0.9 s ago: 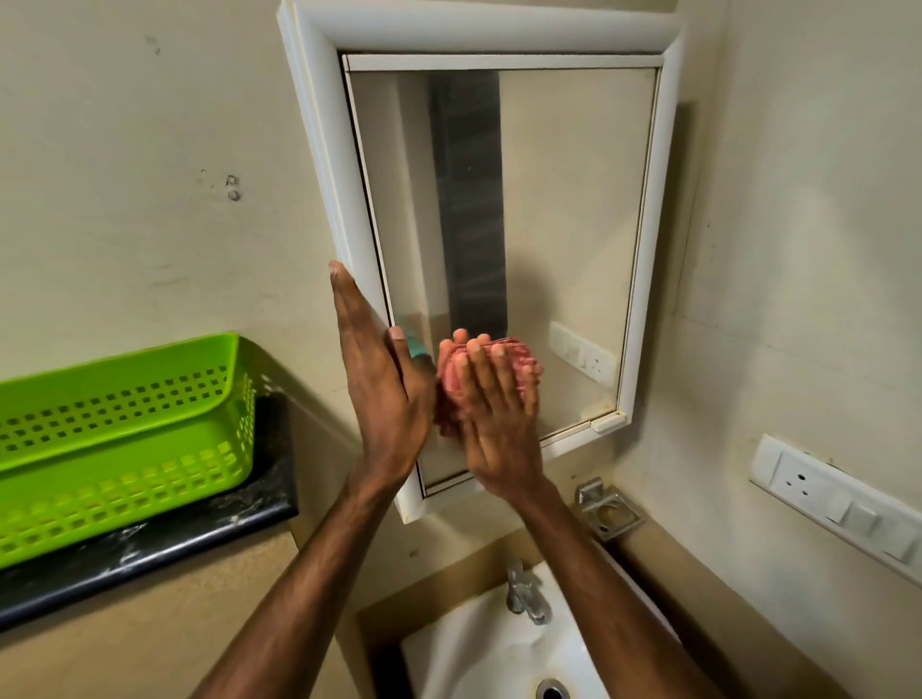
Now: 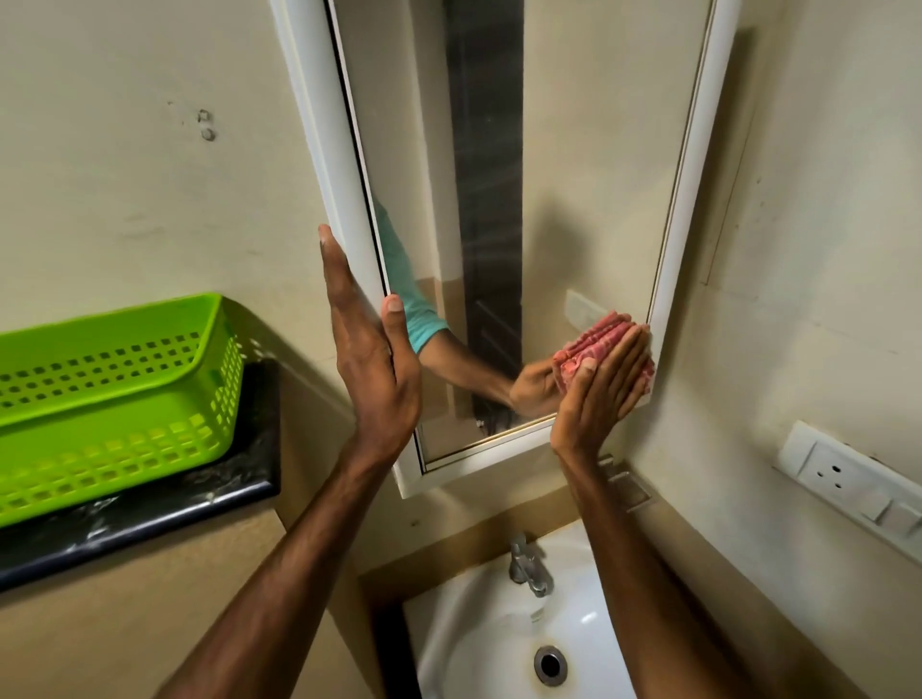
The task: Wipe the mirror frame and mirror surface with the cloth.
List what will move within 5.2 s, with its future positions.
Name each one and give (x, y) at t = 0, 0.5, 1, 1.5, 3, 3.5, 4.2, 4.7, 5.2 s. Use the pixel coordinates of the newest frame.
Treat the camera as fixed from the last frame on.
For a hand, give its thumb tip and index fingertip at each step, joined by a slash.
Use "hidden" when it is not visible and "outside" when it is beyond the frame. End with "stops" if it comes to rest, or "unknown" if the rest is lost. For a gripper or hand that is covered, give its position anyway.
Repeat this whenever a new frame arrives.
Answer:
red checked cloth: (598, 353) (535, 396) (477, 422) (489, 421) (627, 351) (623, 364) (601, 458) (643, 405) (534, 446)
left hand: (387, 295)/(325, 246) (394, 297)/(332, 244) (392, 329)/(335, 273) (420, 389)/(347, 326) (410, 415)/(352, 343) (425, 421)/(383, 342) (437, 431)/(449, 338) (440, 433)/(454, 341) (451, 410)/(458, 344)
right hand: (600, 359)/(634, 337) (515, 412)/(555, 379) (407, 455)/(437, 406) (450, 485)/(440, 440) (611, 366)/(657, 334) (591, 395)/(654, 344) (601, 438)/(611, 423) (621, 404)/(646, 386) (513, 462)/(529, 435)

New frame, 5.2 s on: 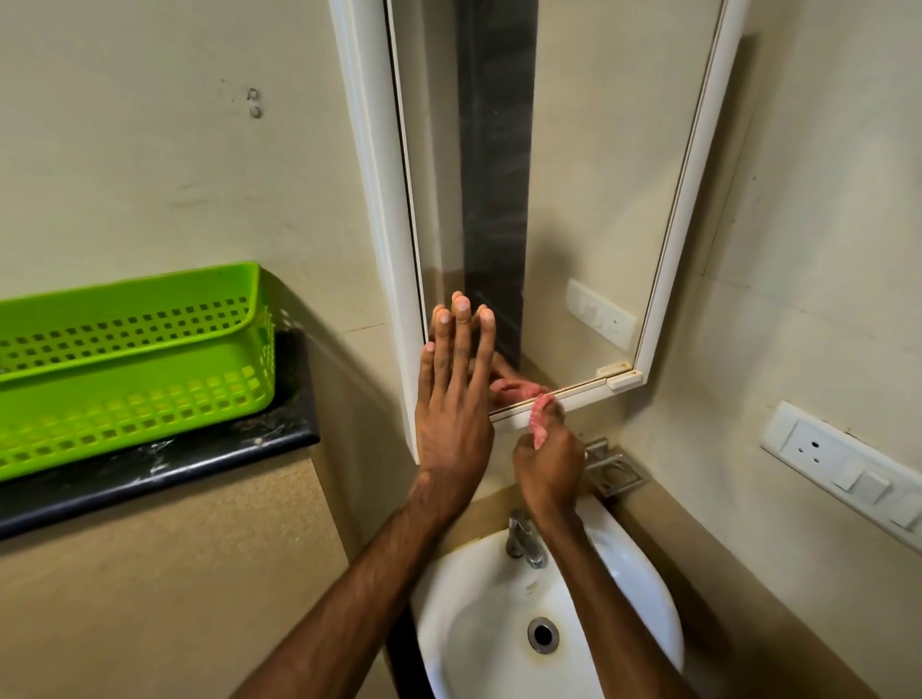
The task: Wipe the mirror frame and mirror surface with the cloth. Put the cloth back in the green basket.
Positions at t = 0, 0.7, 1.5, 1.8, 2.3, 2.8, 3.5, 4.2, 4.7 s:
red checked cloth: (540, 419) (568, 385) (449, 457) (439, 468) (450, 475) (329, 416) outside outside (46, 176)
left hand: (471, 377)/(478, 317) (414, 439)/(406, 336) (426, 434)/(401, 335) (418, 429)/(401, 360) (441, 443)/(432, 407) (305, 383)/(287, 353) outside outside outside
right hand: (521, 433)/(536, 409) (552, 399)/(577, 370) (449, 432)/(440, 440) (425, 437)/(426, 434) (452, 451)/(452, 410) (404, 379)/(379, 340) (3, 107)/outside outside (185, 77)/(100, 18)

